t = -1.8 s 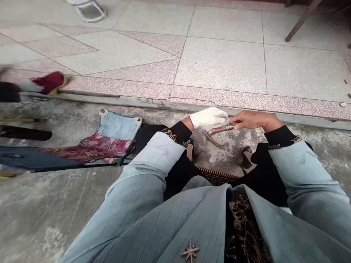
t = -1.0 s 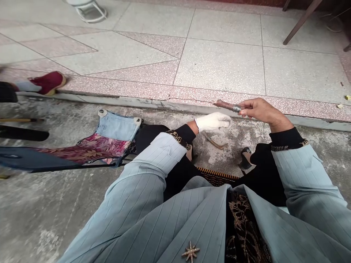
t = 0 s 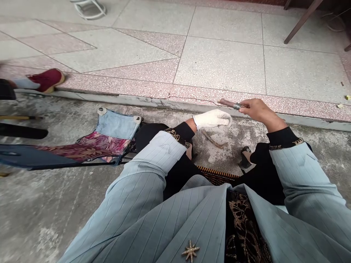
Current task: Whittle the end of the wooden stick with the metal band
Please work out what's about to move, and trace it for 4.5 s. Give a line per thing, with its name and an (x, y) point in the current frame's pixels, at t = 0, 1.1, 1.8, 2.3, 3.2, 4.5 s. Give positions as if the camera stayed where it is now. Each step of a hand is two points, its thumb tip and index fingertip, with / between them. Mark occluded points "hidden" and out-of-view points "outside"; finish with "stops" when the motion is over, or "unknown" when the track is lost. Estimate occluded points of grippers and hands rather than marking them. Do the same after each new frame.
wooden stick with metal wire band: (246, 110) (244, 130) (244, 111) (245, 129) (244, 128) (250, 127)
right hand: (239, 111)/(238, 110) (239, 135)/(234, 135) (238, 111)/(236, 109) (242, 137)/(236, 135) (238, 132)/(238, 133) (245, 132)/(238, 130)

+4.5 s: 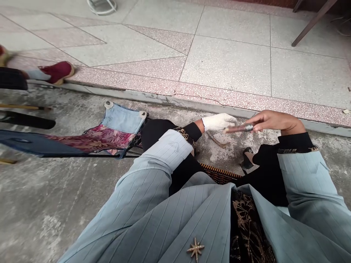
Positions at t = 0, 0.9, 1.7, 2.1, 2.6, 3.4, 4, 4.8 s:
wooden stick with metal wire band: (257, 126) (250, 134) (254, 121) (252, 131) (254, 114) (257, 116) (254, 119) (252, 111)
left hand: (235, 127)/(236, 128) (234, 127)/(234, 129) (231, 127)/(230, 129) (233, 123)/(232, 125) (237, 128)/(234, 131) (238, 120)/(237, 123) (238, 129)/(236, 133) (236, 123)/(236, 126)
right hand: (251, 131)/(244, 129) (245, 138)/(242, 137) (247, 123)/(249, 125) (247, 137)/(240, 137) (246, 114)/(245, 115) (250, 117)/(244, 116) (246, 121)/(244, 119) (243, 110)/(242, 105)

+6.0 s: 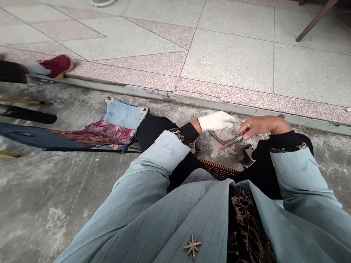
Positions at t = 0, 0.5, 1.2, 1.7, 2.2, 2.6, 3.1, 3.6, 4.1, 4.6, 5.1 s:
wooden stick with metal wire band: hidden (250, 112) (255, 111) (253, 117) (253, 113) (252, 117) (251, 129) (252, 110) (248, 132) (247, 117) (254, 108)
left hand: (232, 125)/(232, 127) (236, 125)/(233, 128) (236, 122)/(235, 126) (235, 130)/(232, 132) (236, 122)/(234, 125) (234, 127)/(231, 130) (233, 125)/(231, 126) (235, 124)/(234, 127) (232, 126)/(232, 128) (237, 120)/(234, 122) (237, 118)/(238, 121)

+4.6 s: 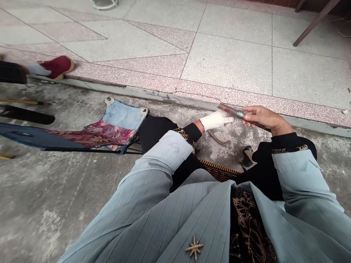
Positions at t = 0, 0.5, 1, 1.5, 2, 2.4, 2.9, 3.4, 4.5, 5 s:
wooden stick with metal wire band: (247, 118) (253, 109) (267, 102) (270, 101) (277, 95) (275, 94) (273, 97) (266, 98) (244, 103) (246, 104)
left hand: (238, 121)/(234, 122) (237, 118)/(238, 122) (232, 107)/(235, 122) (228, 122)/(235, 121) (229, 116)/(232, 117) (231, 114)/(231, 116) (229, 119)/(234, 119) (227, 118)/(230, 117) (232, 118)/(232, 118) (226, 108)/(226, 110)
right hand: (243, 119)/(236, 113) (250, 106)/(244, 100) (263, 93)/(260, 93) (265, 92)/(264, 90) (275, 89)/(274, 87) (275, 88)/(270, 84) (272, 89)/(268, 87) (266, 92)/(261, 87) (240, 97)/(237, 92) (249, 100)/(242, 98)

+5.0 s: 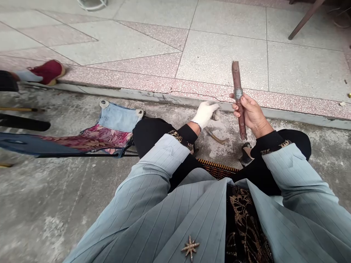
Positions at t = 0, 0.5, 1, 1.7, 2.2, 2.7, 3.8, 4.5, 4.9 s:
wooden stick with metal wire band: (239, 101) (247, 103) (251, 100) (251, 98) (253, 103) (251, 134) (244, 113) (252, 114) (247, 120)
left hand: (220, 106)/(221, 108) (221, 105)/(222, 100) (227, 106)/(226, 105) (233, 114)/(232, 114) (233, 112)/(233, 117) (235, 121)/(234, 126) (233, 121)/(233, 121) (227, 116)/(231, 113) (226, 115)/(232, 112)
right hand: (241, 97)/(235, 95) (250, 100)/(243, 100) (255, 99)/(246, 96) (256, 92)/(247, 90) (248, 94)/(247, 92) (246, 140)/(237, 138) (231, 110)/(235, 108) (244, 103)/(247, 104) (237, 111)/(241, 112)

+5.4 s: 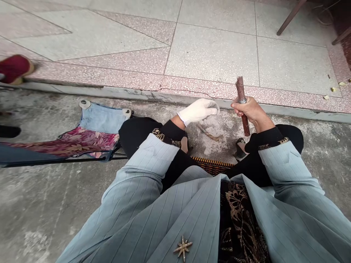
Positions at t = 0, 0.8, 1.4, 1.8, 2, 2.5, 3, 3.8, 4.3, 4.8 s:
wooden stick with metal wire band: (243, 106) (240, 114) (239, 119) (242, 110) (244, 112) (244, 109) (254, 95) (247, 86) (238, 89) (246, 86)
left hand: (217, 112)/(218, 115) (221, 107)/(228, 101) (211, 98)/(212, 98) (210, 123)/(206, 128) (207, 119)/(203, 119) (191, 90)/(205, 95) (178, 82)/(193, 78) (192, 68)/(189, 54) (223, 85)/(224, 84) (210, 86)/(211, 77)
right hand: (229, 105)/(235, 105) (228, 109)/(234, 109) (226, 113)/(236, 113) (230, 106)/(236, 107) (232, 105)/(238, 106) (232, 103)/(237, 103) (241, 89)/(245, 90) (234, 78)/(239, 79) (225, 81)/(230, 82) (240, 69)/(240, 74)

